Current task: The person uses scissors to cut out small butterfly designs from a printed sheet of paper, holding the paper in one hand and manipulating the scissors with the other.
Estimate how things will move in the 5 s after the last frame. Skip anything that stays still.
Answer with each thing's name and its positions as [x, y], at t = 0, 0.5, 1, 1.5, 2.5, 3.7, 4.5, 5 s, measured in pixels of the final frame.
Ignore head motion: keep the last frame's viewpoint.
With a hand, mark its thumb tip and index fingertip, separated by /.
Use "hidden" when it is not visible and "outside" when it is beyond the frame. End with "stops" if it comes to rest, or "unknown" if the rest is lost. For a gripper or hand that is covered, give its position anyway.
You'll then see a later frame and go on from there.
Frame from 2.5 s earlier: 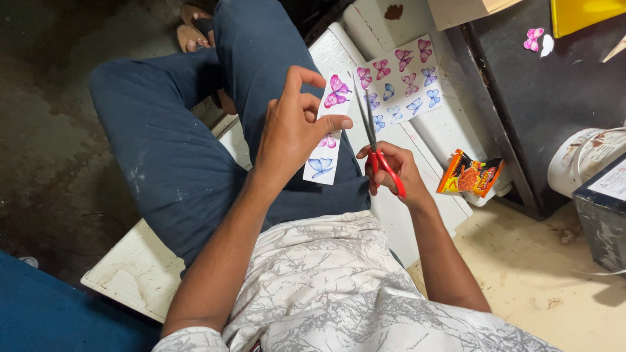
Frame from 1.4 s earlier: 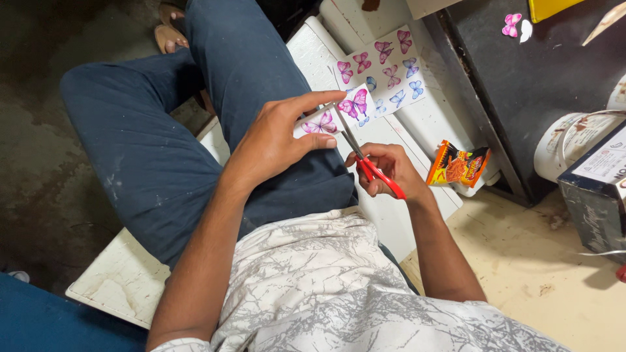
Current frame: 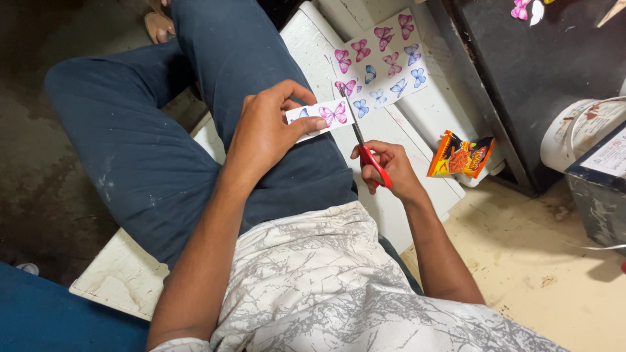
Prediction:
red-handled scissors: [362, 146] [356, 151] [354, 145] [351, 143] [339, 112] [223, 135] [226, 133] [228, 131]
paper with blue butterfly: [308, 118] [322, 116] [320, 111] [315, 108] [289, 75] [166, 95] stops
paper with light pink butterfly: [334, 114] [355, 105] [355, 97] [336, 95] stops
left hand: [325, 128]/[310, 107] [345, 118]/[327, 92] [345, 121]/[330, 90] [338, 118]/[309, 96] [289, 80]/[280, 54] [171, 101]/[134, 63] stops
right hand: [359, 171]/[356, 159] [365, 190]/[346, 162] [351, 178]/[347, 154] [347, 174]/[346, 152] [336, 146]/[327, 118] [224, 171]/[227, 145] [227, 173]/[230, 142] [228, 172]/[232, 140]

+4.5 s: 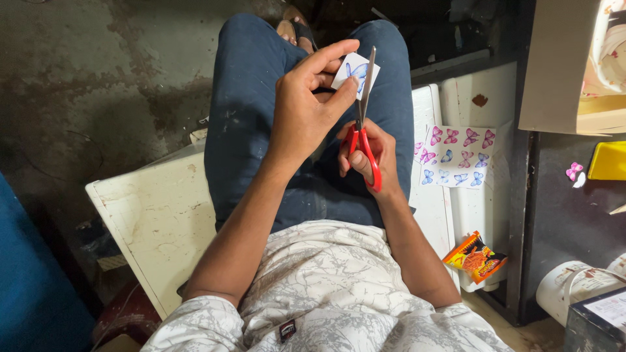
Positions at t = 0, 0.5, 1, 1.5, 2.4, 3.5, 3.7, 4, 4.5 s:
paper with blue butterfly: [356, 75] [354, 76] [353, 77] [356, 79] [354, 78] [355, 90] stops
left hand: [356, 82]/[353, 43] [354, 82]/[356, 44] [353, 82]/[356, 45] [355, 86]/[360, 47] [355, 86]/[355, 52] [356, 96]/[351, 65] stops

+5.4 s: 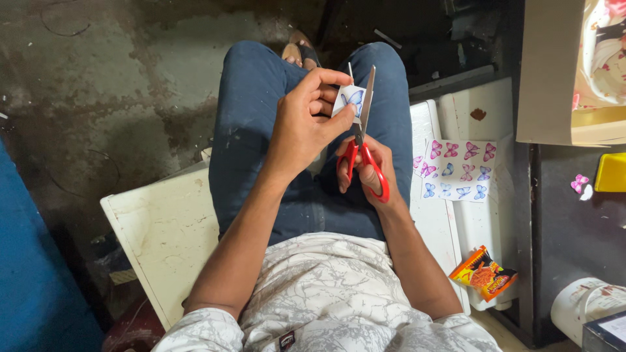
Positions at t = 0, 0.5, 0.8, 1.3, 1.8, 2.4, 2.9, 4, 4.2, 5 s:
paper with blue butterfly: [351, 102] [352, 103] [350, 103] [350, 103] [350, 105] [346, 107] [344, 109] stops
left hand: [353, 108]/[350, 81] [353, 110]/[349, 83] [353, 110]/[347, 85] [353, 111]/[344, 87] [352, 111]/[343, 89] [350, 114]/[344, 90] [348, 116]/[344, 92] [342, 119]/[339, 96] [344, 119]/[339, 98] [347, 116]/[337, 100]
right hand: [370, 172]/[342, 153] [366, 175]/[340, 152] [367, 175]/[341, 152] [366, 173]/[340, 150] [367, 171]/[340, 146] [363, 175]/[339, 150] [357, 176]/[337, 151] [351, 178]/[336, 153] [353, 178]/[336, 152] [358, 175]/[338, 148]

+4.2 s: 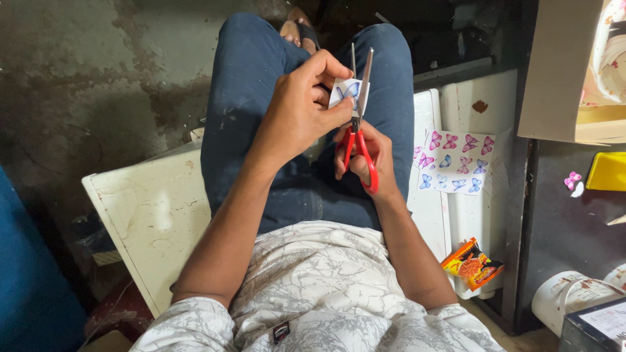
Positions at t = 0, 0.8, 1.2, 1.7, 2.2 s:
left hand: [351, 102]/[346, 80] [354, 100]/[344, 82] [354, 99]/[342, 81] [353, 87]/[342, 65] unknown

